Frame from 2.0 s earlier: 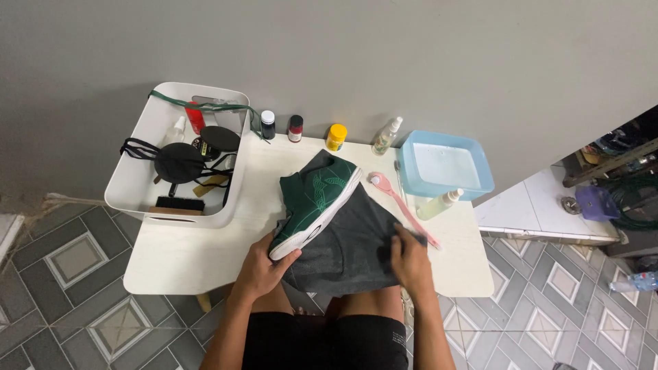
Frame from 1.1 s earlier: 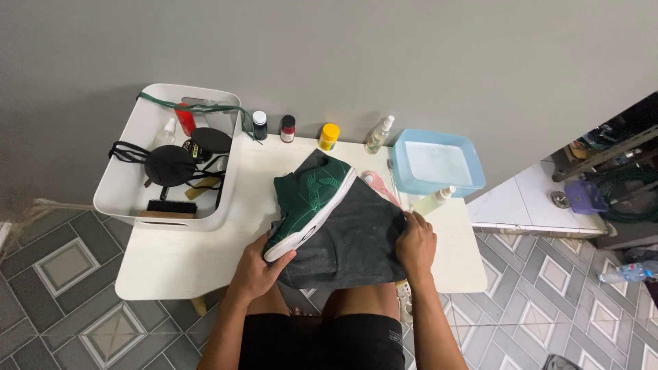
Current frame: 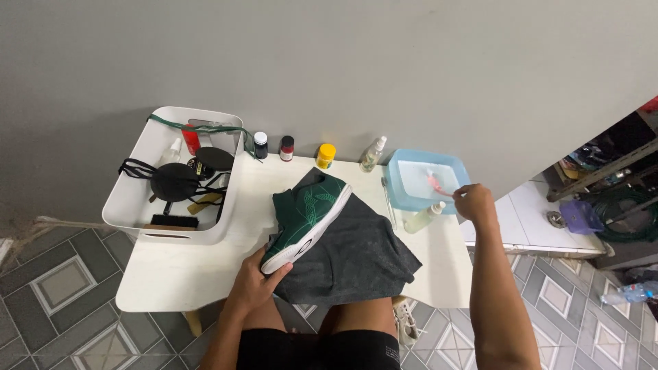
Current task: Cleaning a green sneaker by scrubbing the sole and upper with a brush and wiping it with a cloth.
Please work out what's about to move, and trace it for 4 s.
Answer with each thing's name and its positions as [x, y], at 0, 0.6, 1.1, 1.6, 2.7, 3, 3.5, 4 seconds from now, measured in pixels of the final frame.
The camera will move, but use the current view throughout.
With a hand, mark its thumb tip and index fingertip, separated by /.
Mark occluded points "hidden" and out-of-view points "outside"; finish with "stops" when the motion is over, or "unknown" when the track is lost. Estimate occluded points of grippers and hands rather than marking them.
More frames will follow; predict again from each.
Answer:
pink long-handled brush: [443, 190] [435, 191] [451, 190] [448, 196] [450, 195] [457, 192] [344, 237] [331, 236]
right hand: [460, 195]/[454, 195] [455, 195]/[448, 197] [466, 206]/[461, 202] [463, 213]/[459, 207] [464, 212]/[463, 208] [468, 213]/[468, 205] [359, 253]/[354, 242] [344, 252]/[337, 247]

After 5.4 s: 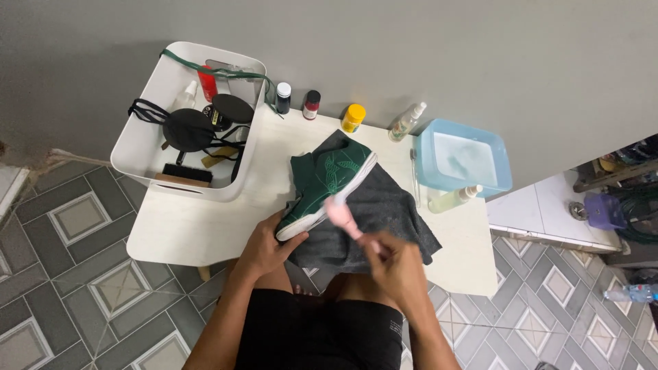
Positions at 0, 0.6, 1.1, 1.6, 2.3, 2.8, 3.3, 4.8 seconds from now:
pink long-handled brush: [354, 230] [350, 233] [363, 218] [360, 223] [358, 227] [361, 226] [350, 234] [362, 220]
right hand: [368, 251]/[358, 247] [363, 252]/[355, 249] [374, 234]/[372, 235] [374, 236]/[371, 238] [366, 239]/[370, 243] [369, 238]/[375, 246] [363, 250]/[363, 253] [376, 232]/[371, 233]

